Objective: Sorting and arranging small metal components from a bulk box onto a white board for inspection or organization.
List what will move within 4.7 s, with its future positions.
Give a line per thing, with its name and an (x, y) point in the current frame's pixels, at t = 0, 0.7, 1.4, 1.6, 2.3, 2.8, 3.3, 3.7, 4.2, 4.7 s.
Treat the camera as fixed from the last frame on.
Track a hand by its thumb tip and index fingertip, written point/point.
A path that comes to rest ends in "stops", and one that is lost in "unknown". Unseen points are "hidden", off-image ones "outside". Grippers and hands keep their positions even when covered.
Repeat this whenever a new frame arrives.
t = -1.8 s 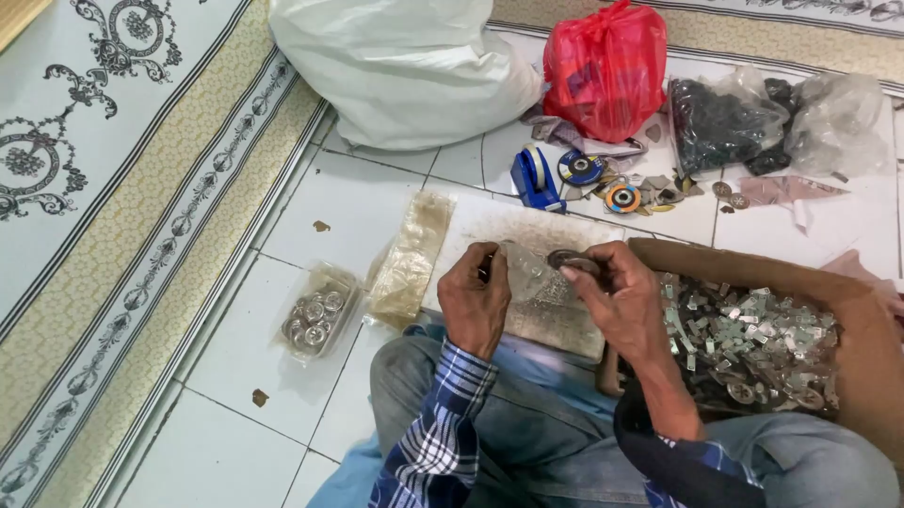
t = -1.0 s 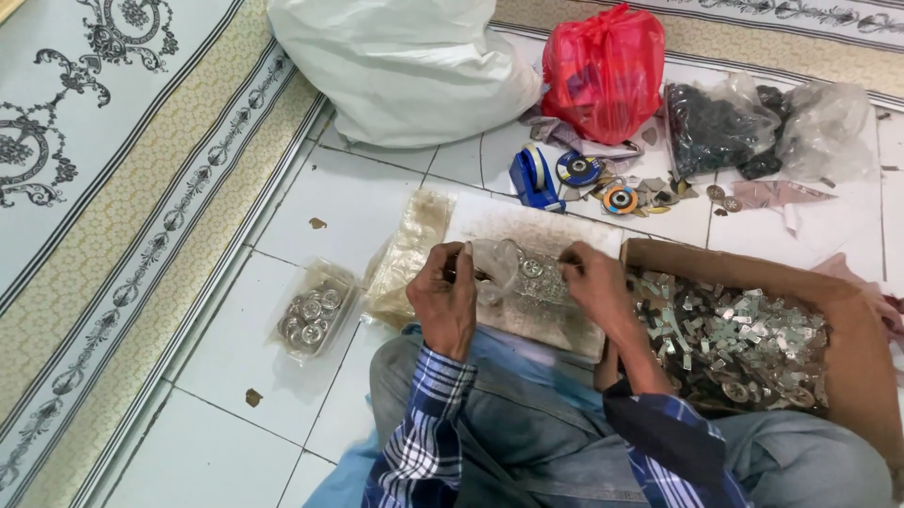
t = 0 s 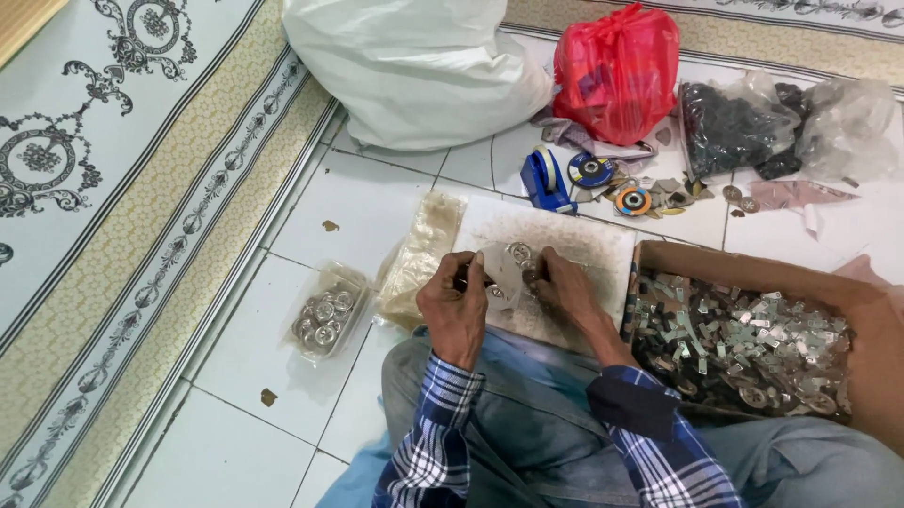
small clear plastic bag: (499, 277) (524, 266) (494, 280) (499, 279) (517, 279) (516, 272) (508, 264) (502, 270) (485, 278) (499, 271)
stack of round metal discs: hidden hidden hidden hidden hidden hidden hidden (502, 260) (514, 249) (552, 245)
left hand: (474, 256)/(482, 261) (516, 259)/(521, 260) (461, 259)/(471, 263) (468, 259)/(475, 263) (485, 260)/(494, 264) (486, 256)/(495, 261) (496, 258)/(504, 260) (471, 256)/(480, 261) (448, 262)/(464, 267) (464, 259)/(478, 264)
right hand: (538, 284)/(543, 268) (544, 284)/(543, 272) (540, 271)/(531, 248) (535, 276)/(530, 248) (542, 283)/(537, 266) (538, 294)/(544, 276) (529, 278)/(533, 255) (540, 233)/(543, 231) (525, 257)/(518, 234) (547, 255)/(563, 249)

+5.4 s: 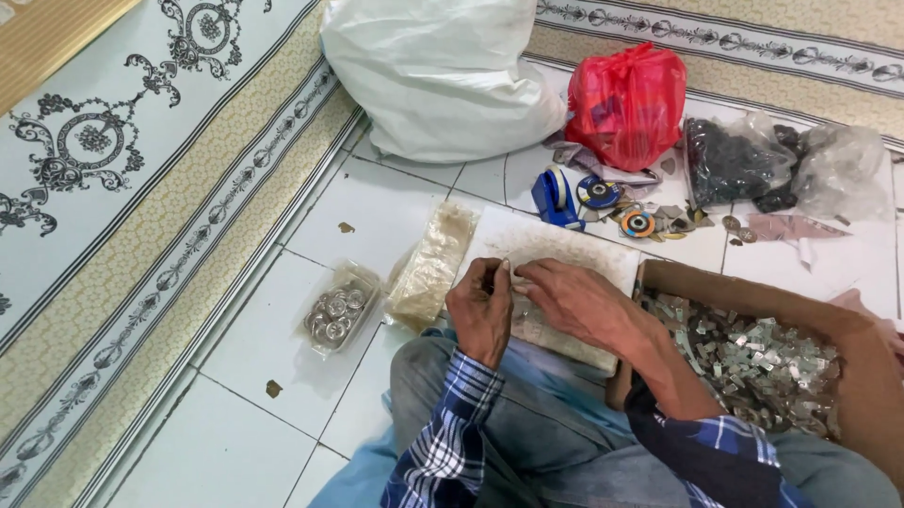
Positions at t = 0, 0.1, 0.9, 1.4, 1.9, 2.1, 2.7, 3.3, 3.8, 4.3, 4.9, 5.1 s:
small clear plastic bag: (517, 286) (522, 286) (565, 282) (567, 300) (563, 304) (564, 302) (566, 301) (566, 307) (566, 301) stops
left hand: (502, 264)/(508, 271) (505, 263)/(511, 270) (551, 331)/(554, 331) (547, 364)/(539, 359) (551, 369)/(539, 360) (540, 359)/(550, 363) (539, 351)/(545, 355) (537, 349)/(543, 356) (563, 384)/(541, 341) (540, 365)/(546, 351) (552, 349)/(542, 350) (555, 353)/(554, 350)
right hand: (531, 285)/(527, 278) (540, 296)/(535, 292) (585, 319)/(573, 319) (570, 388)/(573, 378) (582, 364)/(598, 340) (590, 366)/(591, 346) (589, 356)/(590, 351) (588, 353)/(595, 353) (574, 376)/(594, 346) (586, 364)/(576, 342) (591, 347)/(592, 346) (584, 346)/(590, 343)

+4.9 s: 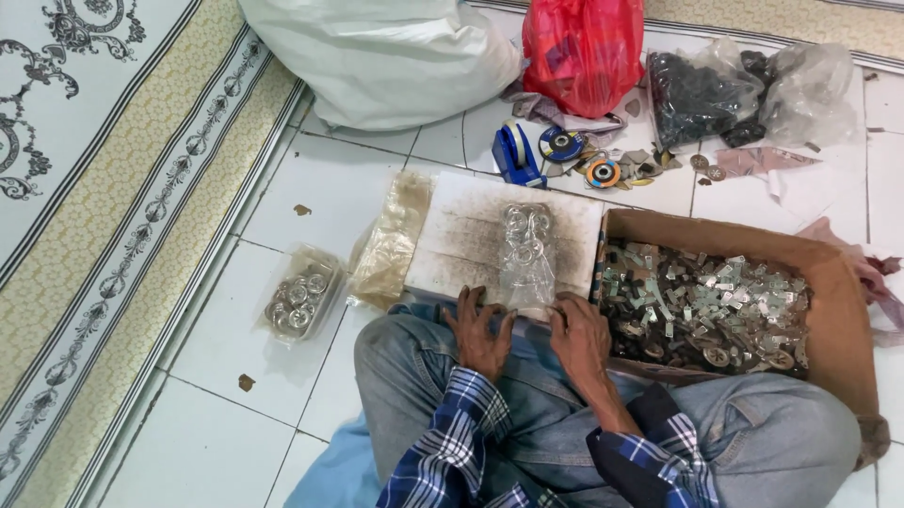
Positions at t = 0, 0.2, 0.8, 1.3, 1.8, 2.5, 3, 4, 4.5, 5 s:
left hand: (512, 311)/(505, 313) (516, 315)/(515, 311) (508, 288)/(505, 291) (506, 288)/(494, 274) (539, 314)/(532, 277) (539, 317)/(536, 283) (544, 318)/(531, 278) (537, 318)/(533, 279) (557, 338)/(530, 285) (558, 334)/(532, 286)
right hand: (552, 304)/(555, 303) (545, 304)/(552, 300) (550, 294)/(558, 296) (540, 284)/(554, 298) (545, 282)/(557, 290) (522, 311)/(541, 283) (522, 309)/(542, 282) (520, 316)/(543, 285) (546, 194)/(547, 188) (530, 181)/(532, 184)

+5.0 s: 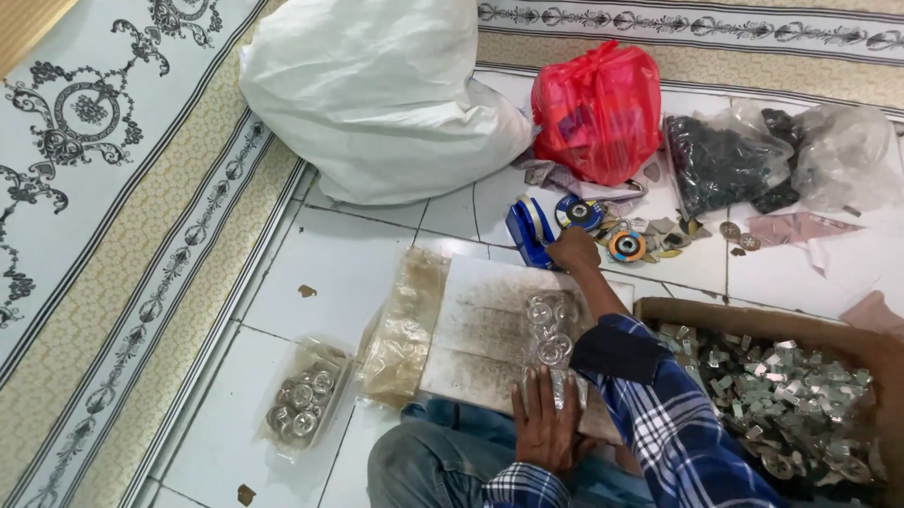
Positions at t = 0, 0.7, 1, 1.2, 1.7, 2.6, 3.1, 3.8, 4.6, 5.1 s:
right hand: (558, 252)/(560, 253) (562, 258)/(565, 264) (568, 262)/(580, 267) (567, 258)/(575, 266) (562, 252)/(560, 248) (568, 269)/(574, 266) (578, 266)/(581, 264) (582, 351)/(584, 350) (569, 347)/(569, 350) (576, 343)/(590, 345)

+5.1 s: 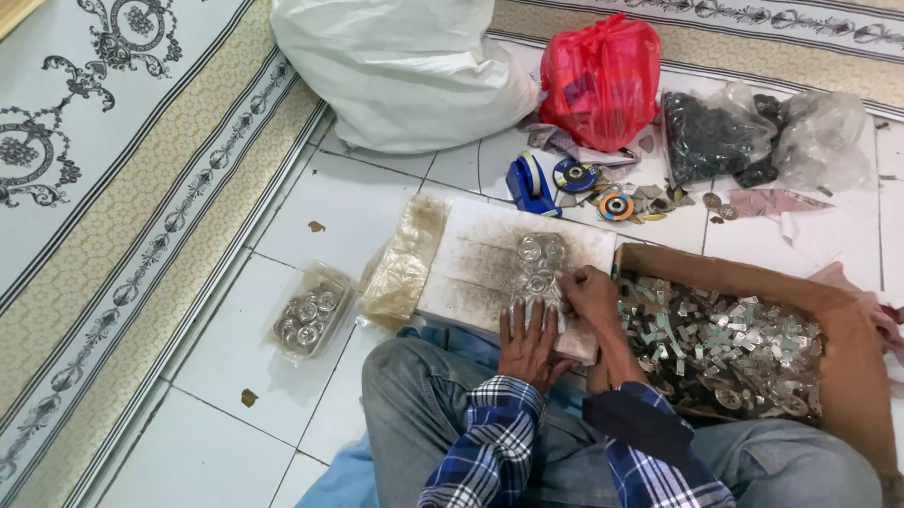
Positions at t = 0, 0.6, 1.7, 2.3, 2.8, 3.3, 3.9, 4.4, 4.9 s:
small clear plastic bag: (540, 272) (539, 267) (561, 285) (544, 289) (528, 288) (543, 287) (545, 288) (548, 290) (494, 269)
left hand: (577, 365)/(553, 309) (558, 357)/(542, 301) (510, 303)/(540, 310) (521, 285)/(496, 262) (496, 288)/(481, 264) (538, 319)/(538, 282) (528, 304)/(505, 292) (532, 292)/(520, 305) (471, 280)/(454, 272)
right hand: (555, 282)/(568, 287) (560, 281)/(572, 283) (582, 263)/(573, 264) (572, 288)/(571, 293) (564, 291)/(571, 291) (558, 295)/(569, 302) (554, 291)/(571, 293) (567, 287)/(568, 294) (511, 254)/(517, 247)

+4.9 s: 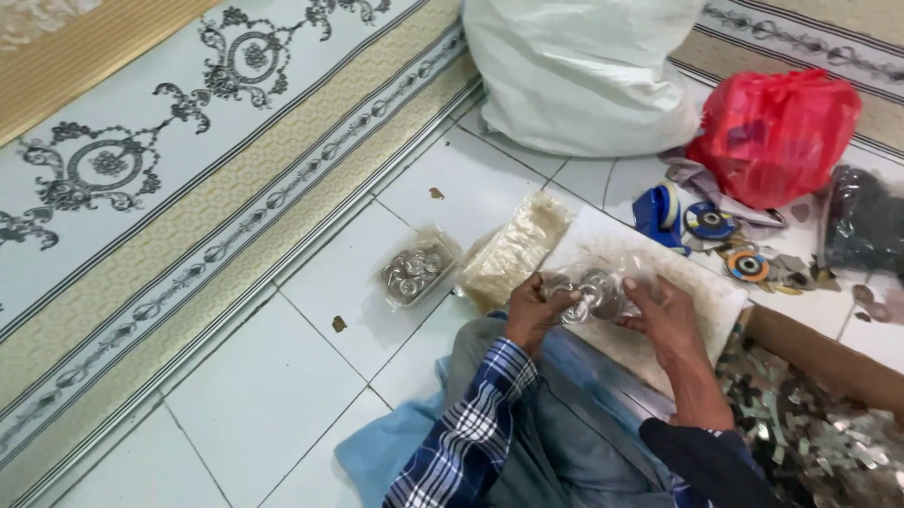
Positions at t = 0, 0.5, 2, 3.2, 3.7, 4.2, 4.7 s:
small clear plastic bag: (596, 292) (437, 279) (416, 284) stops
left hand: (584, 296)/(566, 283) (432, 293)/(405, 294) (749, 392)/(760, 383) (750, 454)/(752, 435) (753, 438)/(754, 420) (760, 433)/(757, 425) (757, 426)/(755, 418)
right hand: (629, 282)/(634, 278) (469, 269)/(482, 265) (804, 436)/(806, 427) (847, 427)/outside (838, 430)/(888, 413) (840, 415)/outside (800, 418)/(803, 397)

